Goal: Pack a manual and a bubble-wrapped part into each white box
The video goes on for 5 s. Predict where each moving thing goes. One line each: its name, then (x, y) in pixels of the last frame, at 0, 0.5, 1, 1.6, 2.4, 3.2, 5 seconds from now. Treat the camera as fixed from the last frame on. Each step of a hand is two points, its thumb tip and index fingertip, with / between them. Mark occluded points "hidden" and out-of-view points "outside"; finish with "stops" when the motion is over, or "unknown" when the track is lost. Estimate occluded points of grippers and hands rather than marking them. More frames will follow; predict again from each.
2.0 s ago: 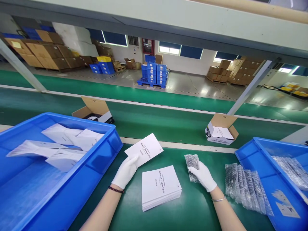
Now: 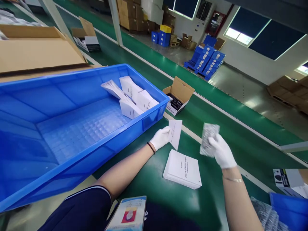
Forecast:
white printed manual: (175, 133) (174, 131) (182, 127) (198, 113) outside stops
white printed manual: (184, 167) (184, 167) (184, 167) (184, 167) (183, 166) (185, 137) hidden
bubble-wrapped part: (209, 139) (178, 104) (184, 108) hidden hidden hidden hidden
left hand: (171, 129)/(174, 126) (170, 128)/(173, 125) (172, 128)/(174, 123) (171, 127)/(174, 124) (172, 126)/(175, 126) (182, 140)/(181, 137) unknown
right hand: (207, 138)/(206, 134) (180, 101)/(179, 102) (185, 106)/(184, 106) (188, 113)/(190, 110) (186, 183)/(182, 161) (196, 154)/(196, 147) (234, 173)/(230, 169)

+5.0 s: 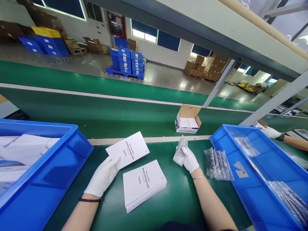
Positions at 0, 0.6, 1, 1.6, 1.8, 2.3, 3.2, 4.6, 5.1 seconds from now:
white printed manual: hidden (128, 150) (128, 150) (129, 150) (128, 150) (128, 150) (129, 149) (133, 160) (124, 145)
bubble-wrapped part: (180, 151) (174, 156) (173, 157) (172, 157) (172, 157) (171, 157) (172, 155) (111, 121) (124, 123)
right hand: (181, 148)/(180, 145) (171, 157)/(170, 152) (169, 157)/(170, 152) (169, 157)/(169, 154) (169, 158)/(169, 154) (169, 158)/(169, 154) (168, 158)/(169, 153) (114, 119)/(114, 118) (120, 155)/(112, 149)

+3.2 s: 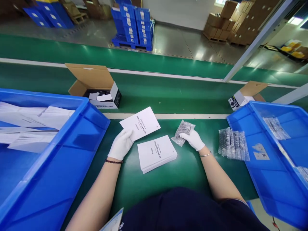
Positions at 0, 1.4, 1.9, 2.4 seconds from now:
white printed manual: (141, 124) (143, 134) (134, 120) (149, 98)
bubble-wrapped part: (183, 133) (121, 96) (133, 98) hidden
left hand: (135, 129)/(136, 121) (131, 134)/(135, 126) (128, 128)/(129, 120) (124, 126)/(129, 122)
right hand: (179, 135)/(180, 131) (124, 94)/(125, 93) (132, 129)/(125, 123) (141, 105)/(141, 99)

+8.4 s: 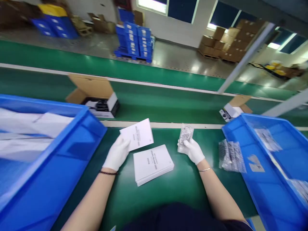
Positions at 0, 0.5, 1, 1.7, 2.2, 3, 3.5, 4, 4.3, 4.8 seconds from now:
white printed manual: (138, 135) (137, 140) (133, 144) (138, 139) (126, 126) (214, 114) stops
white printed manual: (153, 162) (153, 162) (153, 162) (153, 162) (153, 162) (149, 163) (147, 148) (134, 133) (136, 133) (137, 134)
bubble-wrapped part: (185, 138) (173, 129) (112, 101) (126, 107) (135, 108) hidden hidden hidden hidden hidden
bubble-wrapped part: (224, 154) (224, 154) (224, 154) (224, 154) (224, 154) (224, 154) (224, 154) (224, 154) (225, 151) (193, 135)
left hand: (132, 138)/(131, 130) (131, 140)/(132, 134) (124, 141)/(128, 133) (127, 139)/(130, 131) (121, 135)/(125, 127) (121, 134)/(127, 129) (120, 134)/(127, 130) (131, 140)/(129, 134) (131, 140)/(131, 132) (131, 139)/(132, 131)
right hand: (184, 140)/(182, 137) (174, 134)/(174, 128) (118, 100)/(117, 99) (128, 110)/(125, 109) (137, 125)/(128, 124) (158, 185)/(145, 159) (156, 151)/(147, 145) (172, 140)/(171, 131) (220, 150)/(226, 150) (192, 135)/(191, 131)

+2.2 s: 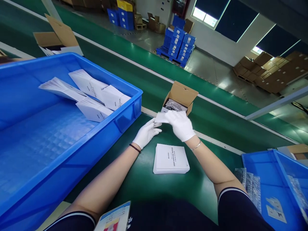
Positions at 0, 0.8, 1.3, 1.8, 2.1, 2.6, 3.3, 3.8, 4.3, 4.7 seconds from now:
white printed manual: (164, 117) (254, 140) stops
white printed manual: (171, 158) (169, 157) (173, 144) (166, 126) (168, 127) (168, 128) (169, 128) (169, 128) (169, 129) (167, 127)
bubble-wrapped part: (240, 178) (240, 178) (240, 178) (240, 178) (244, 180) (219, 150) (204, 150) (202, 150) stops
left hand: (156, 123)/(158, 118) (155, 123)/(158, 120) (155, 122)/(159, 121) (162, 131)/(162, 125) (162, 131)/(164, 124) (163, 130)/(164, 124) (162, 129)/(163, 124) stops
right hand: (171, 121)/(164, 117) (172, 181)/(166, 152) (180, 150)/(173, 141) (197, 146)/(198, 138) (238, 177)/(245, 180) (219, 150)/(217, 146) (203, 149)/(199, 145) (202, 149)/(197, 145) stops

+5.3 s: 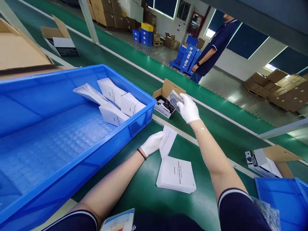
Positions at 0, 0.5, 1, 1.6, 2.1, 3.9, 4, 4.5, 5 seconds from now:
white printed manual: (167, 141) (169, 137) (175, 130) (189, 116) (247, 147) stops
white printed manual: (177, 173) (177, 173) (177, 173) (177, 173) (174, 172) (173, 128) (172, 127) (173, 132) (176, 135)
bubble-wrapped part: (175, 100) (168, 105) (179, 112) hidden hidden hidden hidden hidden hidden
bubble-wrapped part: (260, 218) (260, 218) (260, 218) (260, 218) (260, 218) hidden (228, 174) (211, 167) (206, 166)
left hand: (166, 134)/(167, 133) (166, 133)/(167, 132) (164, 130)/(166, 126) (162, 129)/(166, 127) (162, 128)/(166, 128) (167, 138)/(169, 133) (165, 137)/(167, 132) (167, 136)/(169, 129) (168, 138)/(171, 133)
right hand: (180, 103)/(179, 96) (170, 106)/(170, 103) (166, 143)/(163, 132) (180, 118)/(184, 112) (177, 196)/(174, 167) unknown

